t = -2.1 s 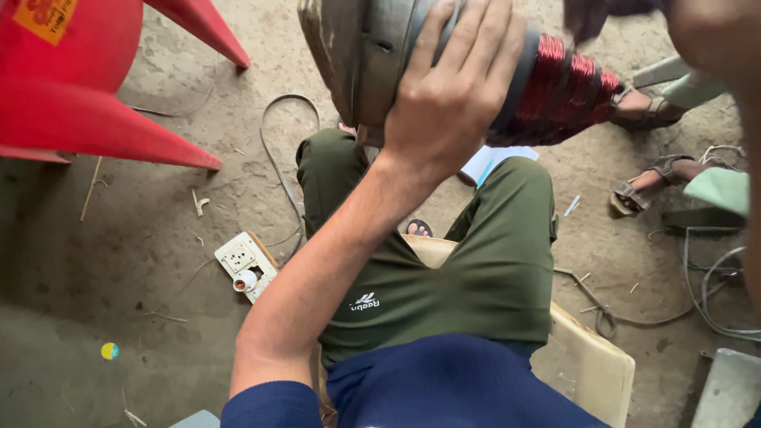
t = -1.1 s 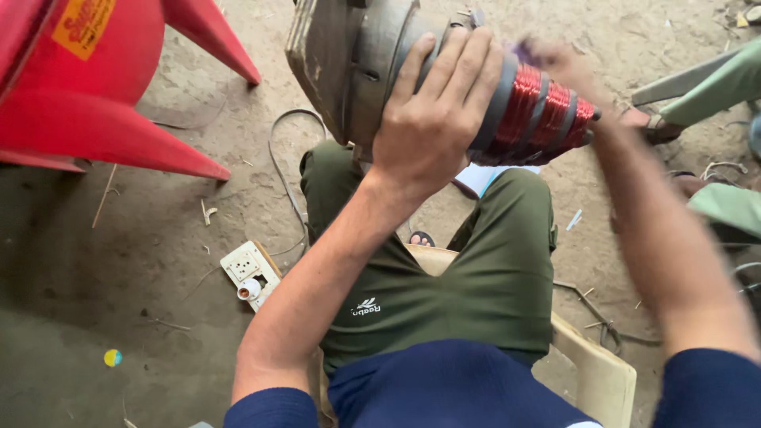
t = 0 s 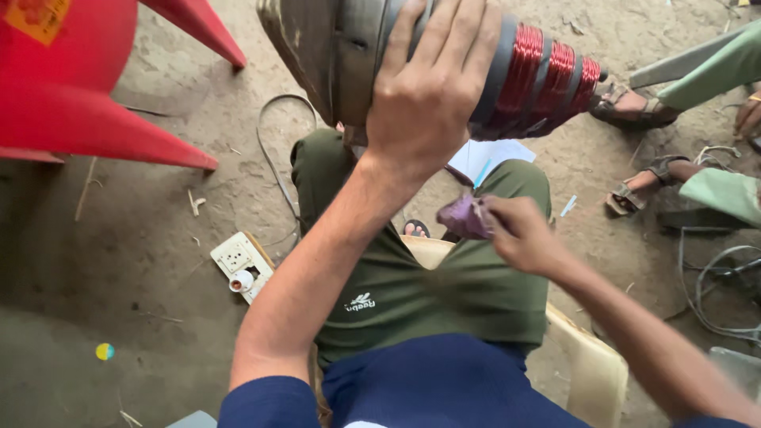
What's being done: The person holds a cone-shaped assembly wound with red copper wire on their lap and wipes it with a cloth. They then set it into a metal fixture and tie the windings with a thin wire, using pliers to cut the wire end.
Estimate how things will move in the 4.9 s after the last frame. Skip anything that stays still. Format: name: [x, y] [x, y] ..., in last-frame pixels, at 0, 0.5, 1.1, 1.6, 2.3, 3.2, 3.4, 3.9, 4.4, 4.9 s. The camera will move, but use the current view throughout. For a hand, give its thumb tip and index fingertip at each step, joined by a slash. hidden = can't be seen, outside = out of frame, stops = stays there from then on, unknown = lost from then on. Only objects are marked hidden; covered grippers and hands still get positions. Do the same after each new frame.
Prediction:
purple cloth: [465, 216] [559, 21] [587, 138] [455, 210] [456, 202] [473, 161] [477, 152] [462, 174] [447, 180] [454, 177]
left hand: [457, 64]/[488, 2] [486, 91]/[509, 36] [500, 84]/[522, 31] [470, 68]/[493, 13] [479, 85]/[500, 29] [468, 85]/[504, 28] [459, 80]/[497, 19] [454, 80]/[498, 17] [462, 71]/[492, 3] [450, 68]/outside
right hand: [489, 211]/[479, 213] [550, 31]/[541, 23] [619, 145]/[603, 146] [479, 211]/[464, 210] [474, 206]/[471, 207] [497, 91]/[488, 82] [481, 142]/[472, 127] [478, 178]/[465, 167] [463, 171]/[444, 172] [476, 182]/[457, 178]

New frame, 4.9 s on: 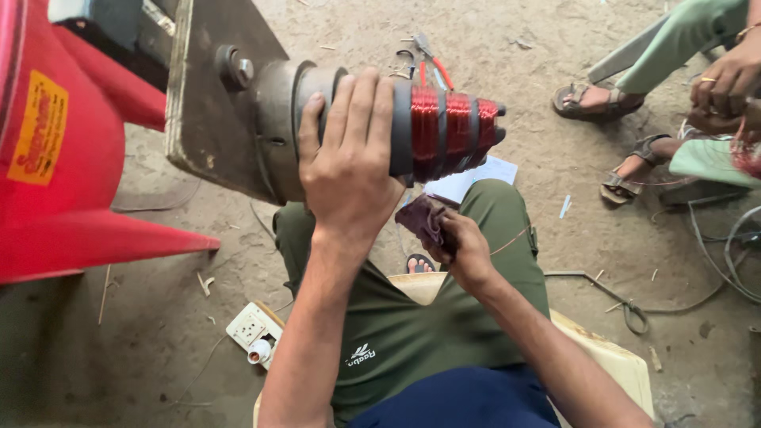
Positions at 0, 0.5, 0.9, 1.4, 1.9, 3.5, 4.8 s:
purple cloth: [422, 219] [417, 228] [424, 228] [561, 221] [428, 226] outside [449, 26]
left hand: [371, 137]/[382, 79] [374, 146]/[382, 91] [393, 138]/[396, 85] [409, 130]/[421, 76] [388, 109]/[390, 59] [423, 111]/[420, 70] [408, 127]/[408, 90]
right hand: [444, 218]/[425, 219] [438, 233]/[422, 229] [446, 236]/[433, 228] [585, 189]/[535, 178] [458, 222]/[428, 210] [536, 55]/[505, 35] [483, 82]/[461, 63]

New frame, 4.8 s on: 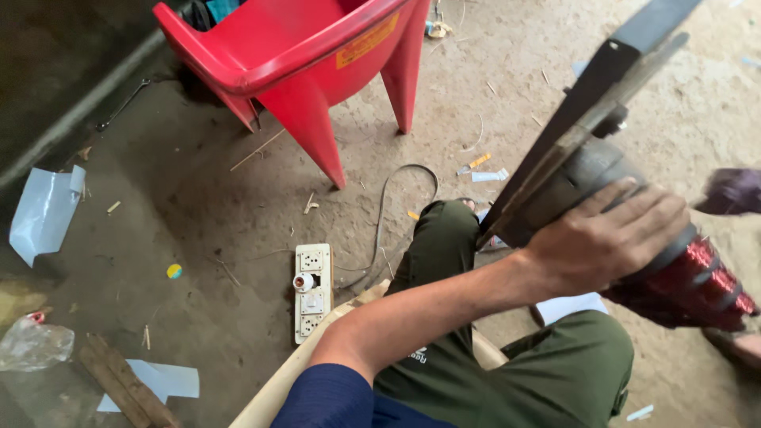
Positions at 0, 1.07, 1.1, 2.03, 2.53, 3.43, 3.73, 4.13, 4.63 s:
purple cloth: [730, 191] [546, 341] [579, 343] [701, 305] outside [648, 229] [561, 325] [670, 223] [707, 373]
left hand: [649, 235]/[676, 211] [628, 204]/[679, 173] [628, 205]/[679, 173] [639, 253]/[689, 226] [643, 252]/[699, 224] [640, 248]/[710, 235] [634, 235]/[692, 219] [635, 261]/[698, 243] [675, 241]/[742, 232]
right hand: [720, 253]/[714, 225] [580, 365]/[581, 352] [604, 367]/[615, 368] unknown

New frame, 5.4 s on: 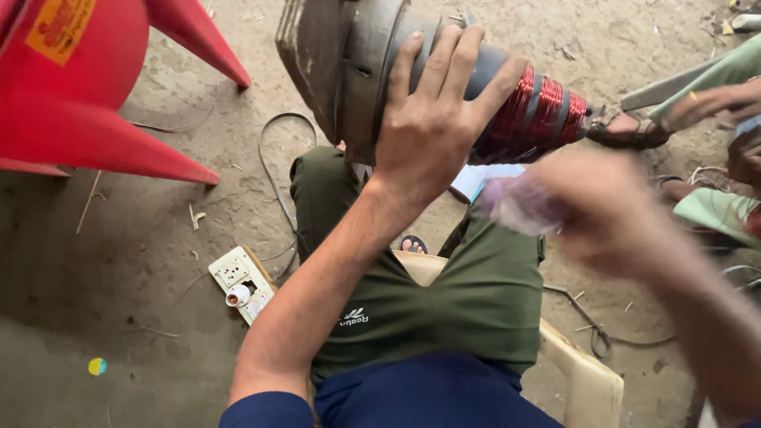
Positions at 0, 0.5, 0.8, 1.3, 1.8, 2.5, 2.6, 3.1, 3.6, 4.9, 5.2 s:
purple cloth: [521, 204] [460, 184] [542, 188] [443, 221] [502, 62] [519, 48] [523, 69] [540, 189] hidden [610, 111] [584, 133]
left hand: [475, 93]/[514, 53] [464, 98]/[497, 57] [471, 103]/[508, 64] [465, 104]/[500, 63] [465, 123]/[502, 84] [473, 133]/[510, 97] [471, 133]/[509, 96] [475, 135]/[514, 96] [471, 133]/[507, 94] [480, 138]/[520, 105] [470, 139]/[508, 101]
right hand: [544, 207]/[523, 199] [453, 173]/[448, 154] [573, 187]/[554, 187] [460, 213]/[440, 206] [490, 72]/[476, 75] [523, 44]/[507, 55] [479, 103]/[464, 106] [565, 194]/[555, 190] [474, 141]/[467, 122] [599, 122]/[591, 139] [460, 164]/[444, 163]

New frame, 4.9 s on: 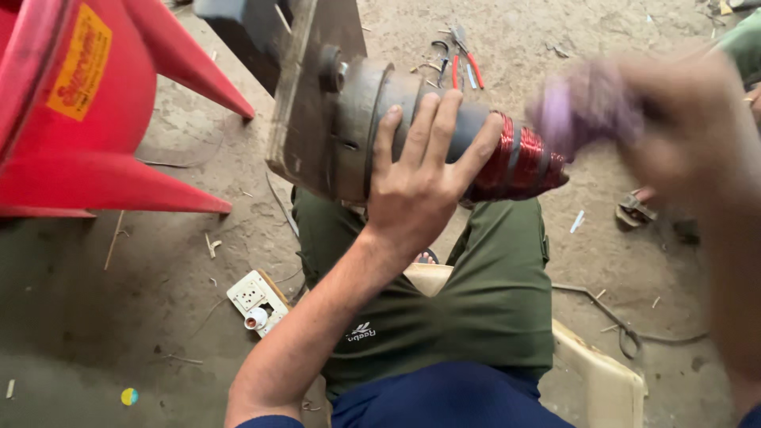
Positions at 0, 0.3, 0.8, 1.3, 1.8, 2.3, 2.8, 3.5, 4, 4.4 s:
purple cloth: [583, 109] [559, 132] [522, 169] [468, 187] [464, 200] [465, 230] [486, 85] [429, 226] [392, 225] [398, 229]
left hand: [460, 147]/[494, 112] [450, 149]/[482, 109] [461, 148]/[488, 108] [441, 141]/[468, 83] [426, 139]/[451, 76] [418, 140]/[446, 72] [423, 142]/[442, 79] [419, 162]/[437, 71] [395, 130]/[410, 59] [380, 111]/[403, 37]
right hand: [574, 121]/[568, 138] [457, 172]/[441, 172] [535, 158]/[514, 174] [460, 151]/[456, 140] [477, 204]/[477, 205] [481, 237]/[470, 231] [494, 69]/[478, 71] [441, 235]/[435, 222] [406, 233]/[404, 231] [415, 236]/[411, 241]

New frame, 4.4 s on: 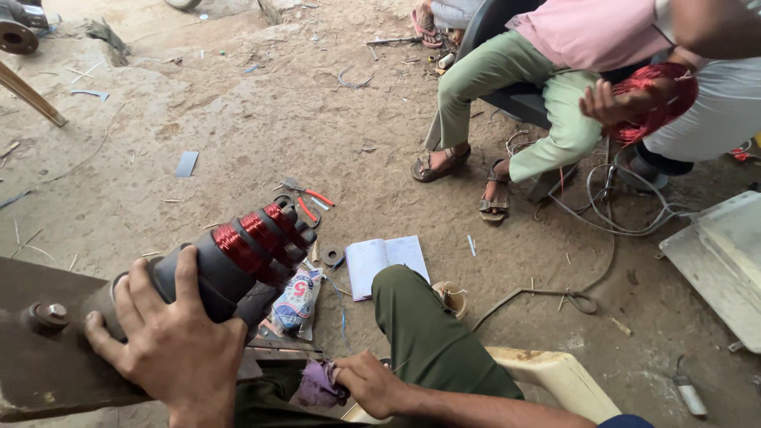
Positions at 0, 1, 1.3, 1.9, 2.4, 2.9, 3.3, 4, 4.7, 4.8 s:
purple cloth: [320, 383] [323, 378] [327, 374] [329, 366] [330, 370] [337, 376] [346, 373] [343, 373] stops
thin copper wire strand: hidden [424, 351] [425, 349] [422, 335] [417, 339] [431, 354] [437, 359] [432, 351] [438, 333] [439, 331]
left hand: [217, 313]/[191, 255] [212, 309]/[183, 248] [214, 307]/[185, 246] [211, 297]/[182, 240] [232, 291]/[210, 235] [243, 286]/[207, 236] [249, 282]/[215, 240] [230, 288]/[200, 257] [220, 292]/[193, 261] [219, 292]/[194, 261]
right hand: [338, 377]/[340, 383] [342, 374]/[340, 379] [342, 368]/[338, 374] [348, 361]/[341, 366] [349, 366]/[340, 370] [362, 378]/[359, 379] [365, 374]/[352, 376] [364, 374]/[355, 378] [360, 369]/[353, 375] [360, 369]/[352, 375]

